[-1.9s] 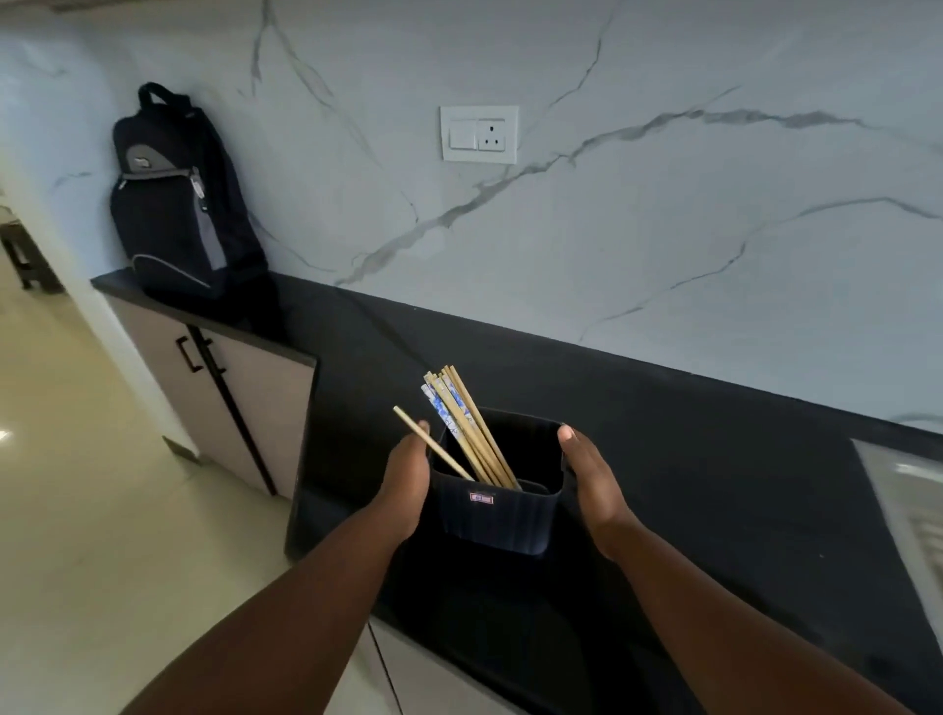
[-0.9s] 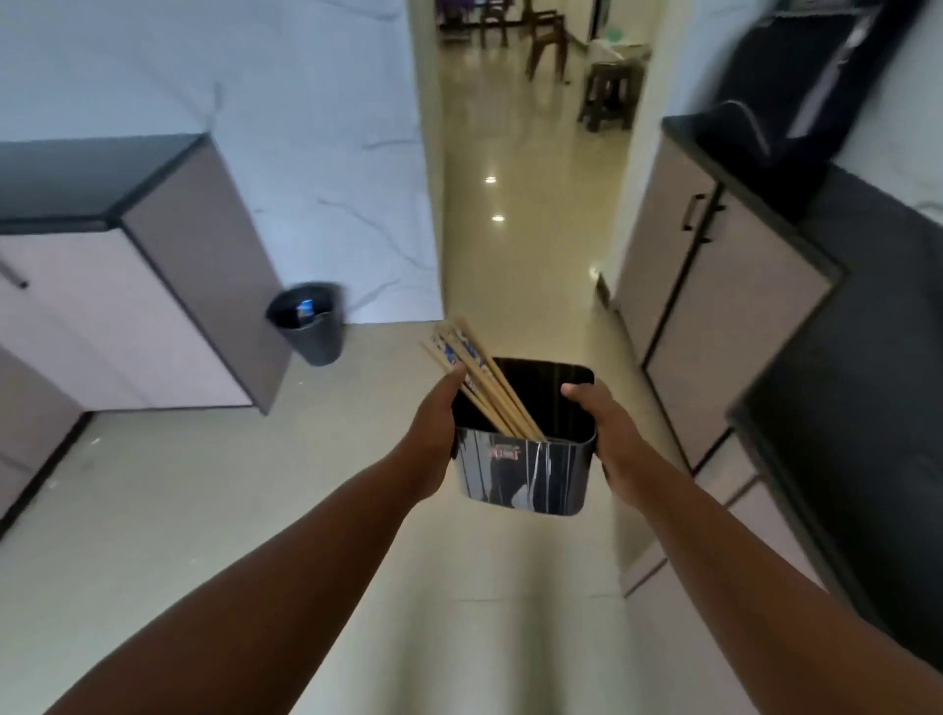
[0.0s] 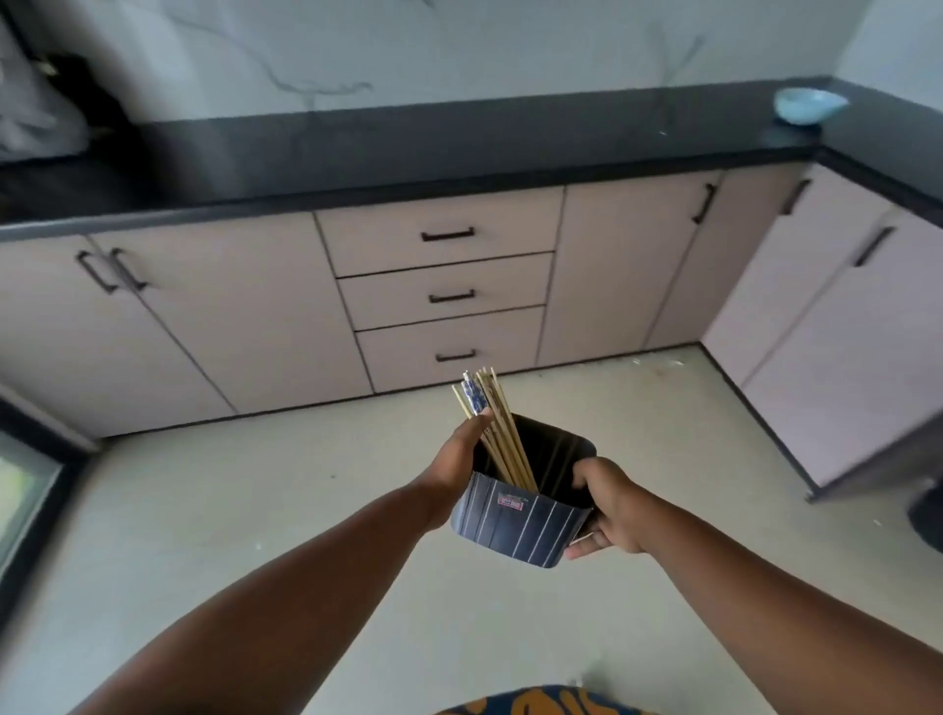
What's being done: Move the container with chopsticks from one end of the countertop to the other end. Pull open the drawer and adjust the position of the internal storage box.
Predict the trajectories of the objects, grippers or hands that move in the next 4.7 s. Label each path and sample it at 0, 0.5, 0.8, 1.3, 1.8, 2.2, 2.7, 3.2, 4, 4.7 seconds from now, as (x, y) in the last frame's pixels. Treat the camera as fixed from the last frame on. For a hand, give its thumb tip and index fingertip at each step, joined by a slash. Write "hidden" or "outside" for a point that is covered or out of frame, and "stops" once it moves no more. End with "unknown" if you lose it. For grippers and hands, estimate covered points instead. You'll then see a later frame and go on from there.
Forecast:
dark ribbed plastic container: (523, 497) (489, 308) (492, 234) (463, 153) (462, 136) (456, 138) (455, 132) stops
bunch of wooden chopsticks: (498, 432) (460, 256) (467, 183) (441, 99) (440, 90) (437, 91) (428, 87) stops
left hand: (490, 411)/(519, 434) (451, 238)/(456, 258) (458, 165)/(458, 191) (430, 85)/(445, 115) (434, 83)/(440, 99) (432, 88)/(435, 99) (440, 122)/(420, 123) (418, 164)/(397, 158) (420, 173)/(402, 158) (420, 173)/(402, 160)
right hand: (573, 487)/(552, 501) (526, 283)/(516, 298) (526, 204)/(519, 223) (489, 122)/(485, 137) (483, 111)/(481, 117) (480, 109)/(478, 116) (481, 93)/(486, 112) (458, 226)/(449, 206) (456, 238)/(450, 241) (454, 253)/(449, 257)

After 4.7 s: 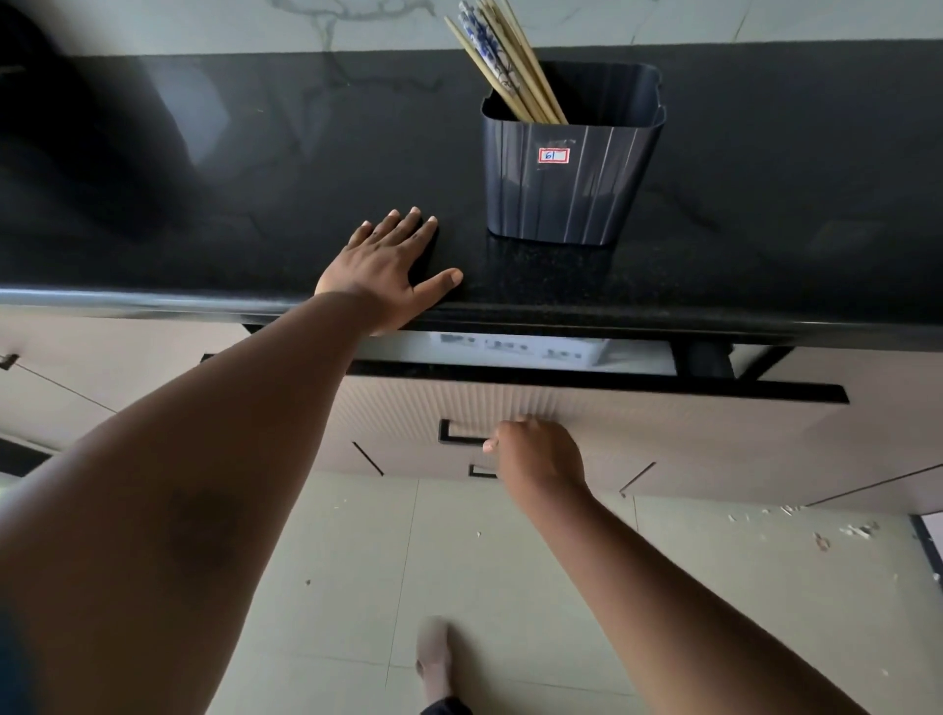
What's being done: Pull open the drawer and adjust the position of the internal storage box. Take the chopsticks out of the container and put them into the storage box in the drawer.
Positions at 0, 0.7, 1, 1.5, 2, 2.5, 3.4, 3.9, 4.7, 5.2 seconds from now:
dark ribbed plastic container: (570, 158) (570, 158) (570, 158) (570, 158) (570, 158) (570, 158) (543, 163) (545, 152) stops
kitchen drawer with black handle: (501, 405) (515, 506) (476, 491) stops
white slotted storage box: (519, 348) (519, 348) (519, 348) (517, 423) (495, 467) (478, 427) stops
pair of blue-patterned wooden chopsticks: hidden hidden hidden hidden hidden hidden hidden (477, 72) outside outside
left hand: (455, 271)/(431, 216) (449, 267)/(416, 225) (451, 352)/(412, 281) (428, 392)/(415, 384) (412, 435)/(399, 451) (454, 106)/(464, 127) (470, 113)/(426, 96) (414, 97)/(392, 78) outside outside
right hand: (502, 441)/(493, 434) (503, 604)/(481, 594) (495, 508)/(510, 536) (614, 419)/(627, 397) (599, 466)/(607, 430) (645, 106)/(629, 121) (584, 113)/(602, 58) (502, 119)/(513, 118) outside outside

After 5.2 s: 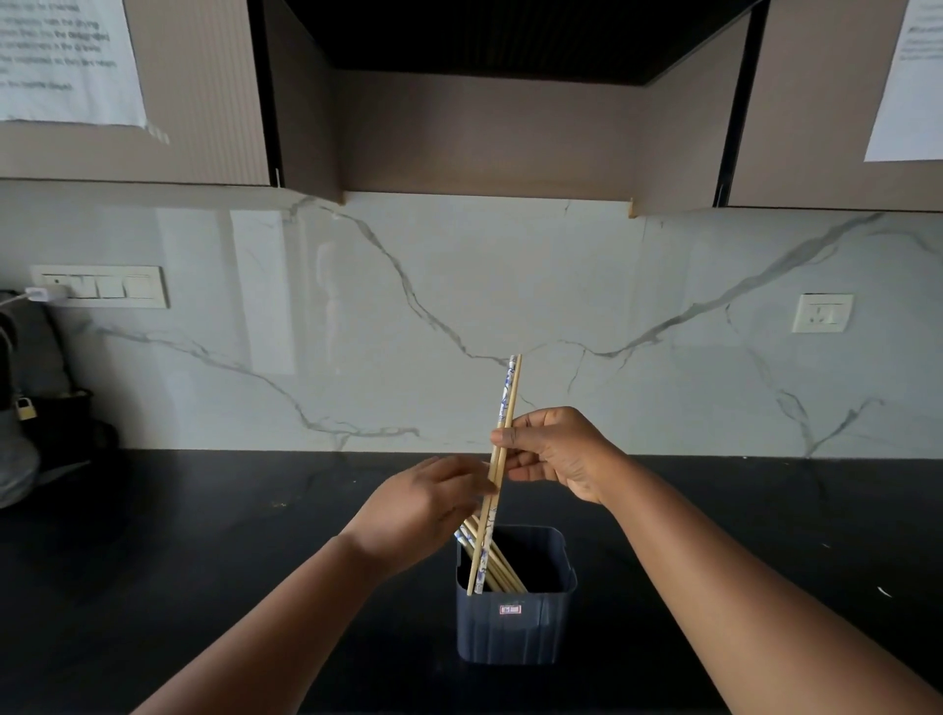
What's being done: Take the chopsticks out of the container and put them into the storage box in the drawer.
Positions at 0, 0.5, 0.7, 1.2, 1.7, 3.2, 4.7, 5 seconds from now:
pair of blue-patterned wooden chopsticks: (495, 473) (478, 456) (478, 468) (488, 502) (484, 509) outside hidden hidden
left hand: (471, 503)/(493, 487) (462, 417)/(464, 415) (469, 409)/(464, 417) (490, 463)/(485, 456) (485, 471)/(482, 475) (430, 642)/(397, 587) stops
right hand: (489, 437)/(495, 439) (488, 440)/(488, 443) (486, 443)/(485, 442) (476, 474)/(476, 463) (469, 507)/(475, 503) outside (485, 553)/(494, 556) (483, 553)/(493, 549)

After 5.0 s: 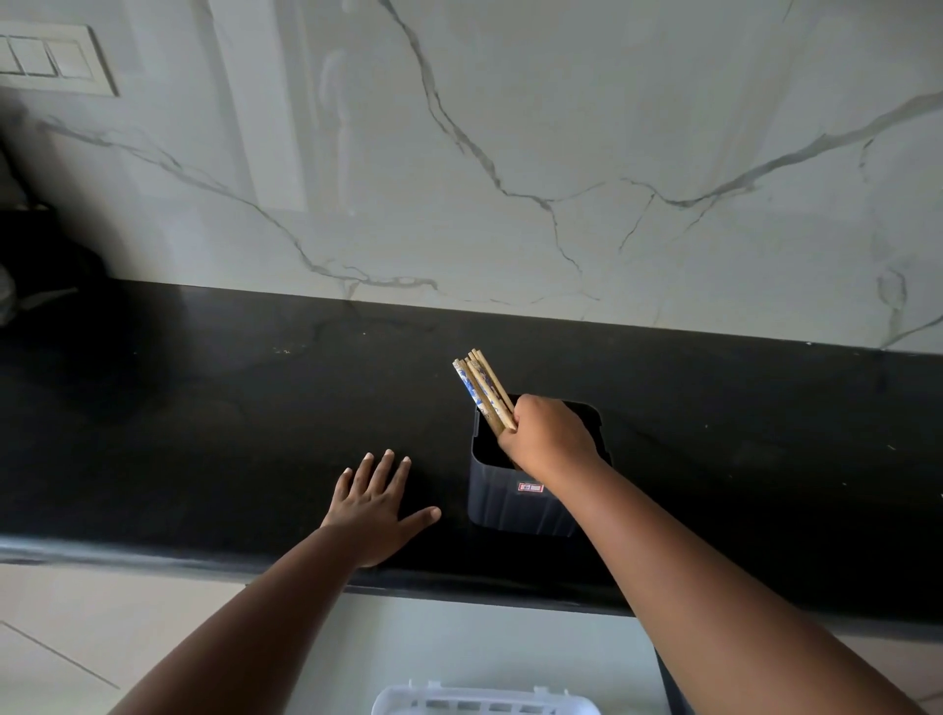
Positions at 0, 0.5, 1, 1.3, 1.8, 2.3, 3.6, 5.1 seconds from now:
pair of blue-patterned wooden chopsticks: (500, 408) (553, 339) (519, 350) (521, 361) (503, 352) (502, 390) outside hidden
left hand: (435, 508)/(404, 453) (442, 426)/(434, 366) (508, 370)/(530, 373) (504, 358)/(535, 353) (509, 304)/(510, 301) (502, 343)/(514, 339) (437, 521)/(407, 463) (438, 518)/(398, 463)
right hand: (506, 425)/(518, 423) (544, 320)/(546, 319) (515, 306)/(515, 308) (526, 302)/(522, 307) (503, 314)/(499, 310) (495, 352)/(493, 342) outside (532, 416)/(522, 421)

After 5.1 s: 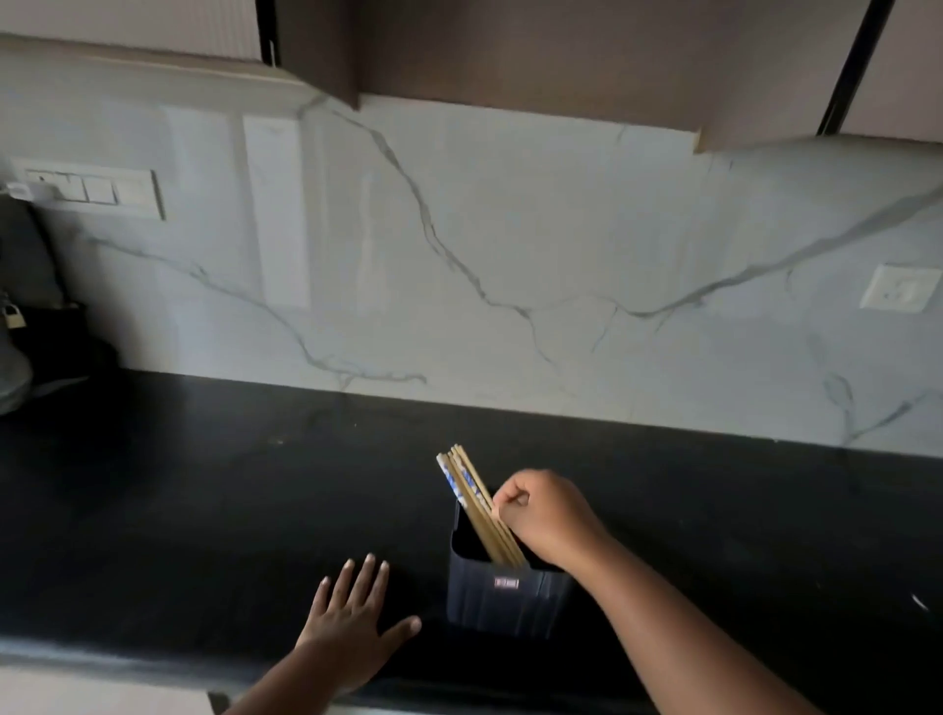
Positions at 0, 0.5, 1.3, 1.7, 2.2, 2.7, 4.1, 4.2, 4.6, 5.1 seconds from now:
pair of blue-patterned wooden chopsticks: hidden (489, 504) (489, 502) (543, 416) (504, 423) (493, 428) (480, 489) (481, 502) outside outside
left hand: (417, 615)/(381, 555) (416, 615)/(381, 555) (415, 616)/(381, 555) (417, 608)/(389, 532) (476, 462)/(492, 462) (476, 472)/(508, 475) (492, 434)/(485, 433) (493, 450)/(486, 450) (396, 525)/(393, 544) (399, 605)/(372, 551)
right hand: (508, 508)/(497, 512) (487, 521)/(494, 512) (493, 521)/(499, 523) (536, 409)/(532, 414) (500, 398)/(498, 403) (490, 400)/(484, 405) (471, 483)/(472, 483) (471, 508)/(472, 499) outside outside

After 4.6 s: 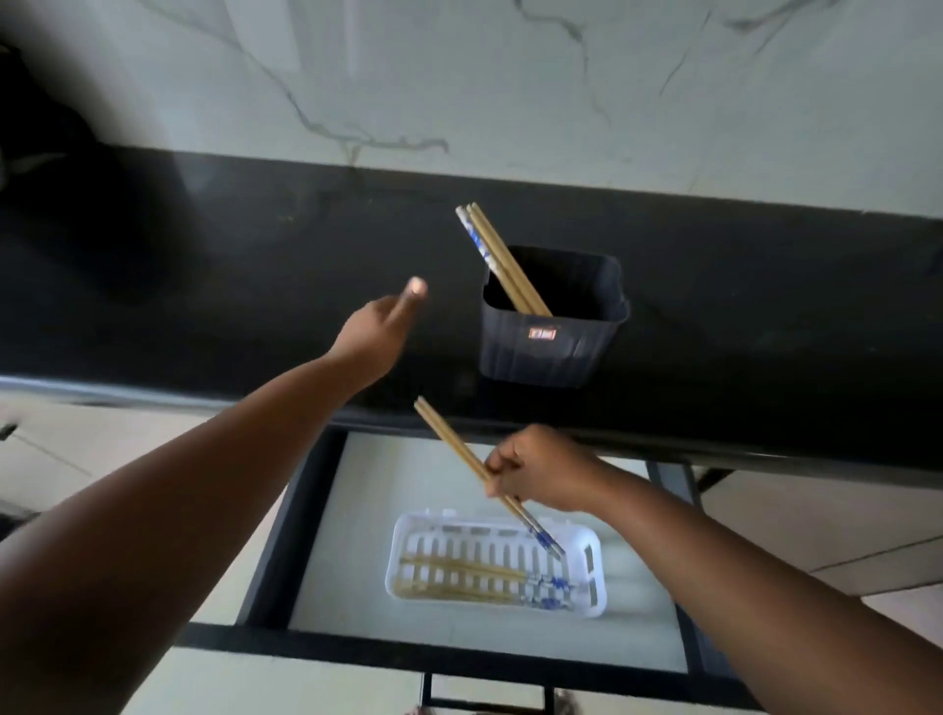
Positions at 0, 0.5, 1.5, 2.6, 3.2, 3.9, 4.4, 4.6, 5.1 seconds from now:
pair of blue-patterned wooden chopsticks: (489, 478) (478, 554) hidden hidden hidden hidden hidden hidden hidden
pair of blue-patterned wooden chopsticks: hidden hidden hidden (501, 268) (526, 237) (581, 111) (524, 68) (570, 50) (543, 122)
left hand: (421, 279)/(422, 308) (432, 362)/(401, 318) (450, 352)/(411, 295) (465, 365)/(437, 308) (456, 369)/(430, 318) (576, 133)/(581, 141) (533, 109)/(541, 107) (539, 72)/(549, 93) (558, 129)/(565, 138)
right hand: (484, 491)/(488, 486) (513, 553)/(506, 560) (498, 326)/(501, 336) (518, 288)/(526, 279) (528, 250)/(542, 262) (577, 70)/(578, 89) outside (654, 18)/outside (572, 129)/(530, 80)

